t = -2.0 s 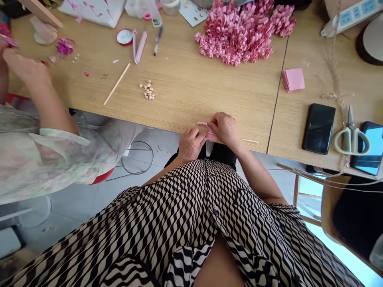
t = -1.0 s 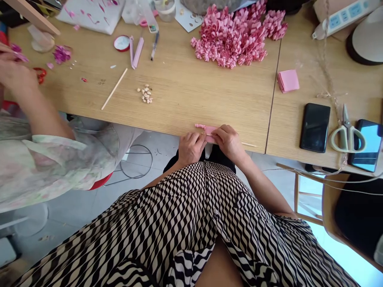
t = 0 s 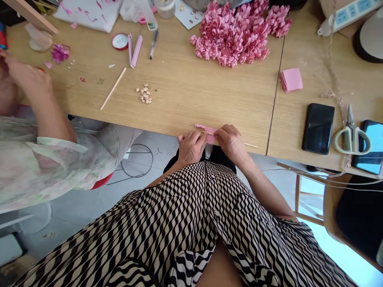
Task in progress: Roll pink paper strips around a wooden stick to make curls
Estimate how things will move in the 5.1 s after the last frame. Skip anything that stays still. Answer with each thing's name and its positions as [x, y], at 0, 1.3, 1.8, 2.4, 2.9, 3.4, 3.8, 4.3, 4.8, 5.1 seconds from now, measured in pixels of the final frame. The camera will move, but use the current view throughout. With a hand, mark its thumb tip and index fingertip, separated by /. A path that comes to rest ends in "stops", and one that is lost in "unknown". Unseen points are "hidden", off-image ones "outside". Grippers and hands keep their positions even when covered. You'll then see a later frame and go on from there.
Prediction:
thin wooden stick: [231, 140] [232, 134] [232, 135] [232, 133] [232, 132] [231, 133] [232, 133] [236, 134] [232, 133] [223, 130]
left hand: [206, 140]/[208, 133] [207, 138]/[209, 128] [207, 138]/[209, 128] [207, 138]/[209, 128] [207, 137]/[209, 127] [204, 129]/[207, 123] [208, 128]/[208, 129] [209, 129]/[208, 128] [206, 126]/[206, 124] [205, 125]/[205, 126]
right hand: [215, 134]/[214, 137] [227, 130]/[222, 129] [226, 130]/[221, 129] [224, 132]/[221, 130] [224, 132]/[220, 130] [218, 131]/[217, 132] [218, 130]/[219, 131] [226, 131]/[223, 133] [215, 130]/[216, 128] [207, 126]/[209, 130]

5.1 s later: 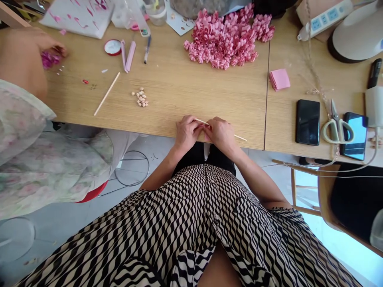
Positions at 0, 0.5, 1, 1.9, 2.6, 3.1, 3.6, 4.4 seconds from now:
thin wooden stick: [221, 129] [222, 129] [227, 132] [233, 139] [228, 142] stops
left hand: [204, 124]/[204, 126] [204, 126]/[204, 127] [205, 126]/[204, 128] [203, 126]/[202, 121] [201, 145]/[203, 144] [202, 145]/[204, 144] [202, 144]/[204, 142] [202, 143]/[205, 140]
right hand: [205, 126]/[208, 130] [208, 123]/[207, 126] [212, 128]/[210, 126] [223, 133]/[218, 128] [216, 139]/[211, 139] [218, 141]/[211, 142] stops

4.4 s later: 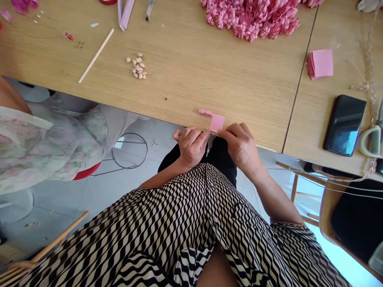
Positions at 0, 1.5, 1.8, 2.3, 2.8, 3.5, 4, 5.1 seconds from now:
thin wooden stick: [239, 139] [241, 130] [240, 130] [242, 131] [241, 135] [243, 132] [243, 133] [241, 130]
left hand: [208, 135]/[211, 131] [218, 133]/[212, 120] [206, 132]/[208, 125] [213, 132]/[214, 123] [211, 133]/[212, 125] [219, 132]/[217, 121] [214, 130]/[214, 116] [216, 132]/[216, 118]
right hand: [227, 136]/[216, 137] [227, 125]/[220, 128] [227, 126]/[221, 128] [222, 118]/[215, 115] [216, 121]/[214, 118] [218, 119]/[216, 121] [222, 124]/[218, 128] [222, 114]/[216, 117]

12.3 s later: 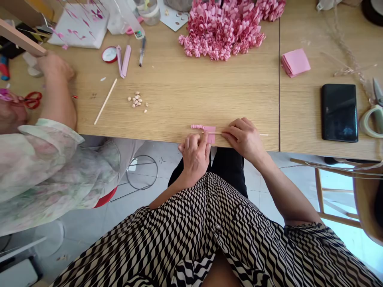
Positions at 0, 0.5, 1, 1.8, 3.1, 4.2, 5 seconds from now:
thin wooden stick: [236, 134] [238, 132] [237, 133] [236, 133] [236, 132] [238, 131] [249, 130]
left hand: [210, 142]/[207, 130] [210, 140]/[208, 129] [210, 139]/[208, 128] [210, 139]/[208, 128] [207, 139]/[206, 129] [207, 128]/[206, 129] [206, 131]/[204, 124]
right hand: [224, 133]/[222, 134] [224, 132]/[222, 133] [224, 132]/[222, 133] [224, 132]/[222, 133] [225, 132]/[223, 132] [226, 128]/[223, 131] [240, 126]/[234, 127]

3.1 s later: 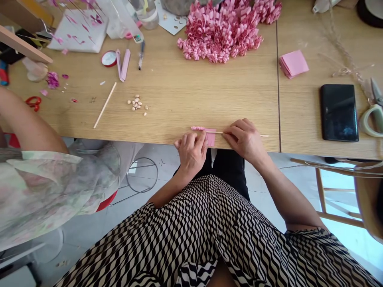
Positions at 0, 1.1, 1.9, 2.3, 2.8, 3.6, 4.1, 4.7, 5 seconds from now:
thin wooden stick: [236, 134] [238, 132] [249, 132] [248, 132] [248, 132] [239, 135] [237, 143] stops
left hand: [207, 141]/[206, 131] [207, 130]/[206, 131] [206, 133]/[204, 126] [206, 130]/[204, 130] [206, 132]/[204, 133] [207, 131]/[206, 132] [197, 148]/[199, 143] [206, 153]/[209, 149] [205, 152]/[208, 147]
right hand: [225, 134]/[223, 134] [226, 130]/[222, 133] [240, 128]/[233, 129] [239, 128]/[233, 130] [238, 129]/[233, 130] [232, 133]/[226, 135] [229, 142]/[223, 144] [228, 141]/[223, 145] [229, 142]/[223, 147]

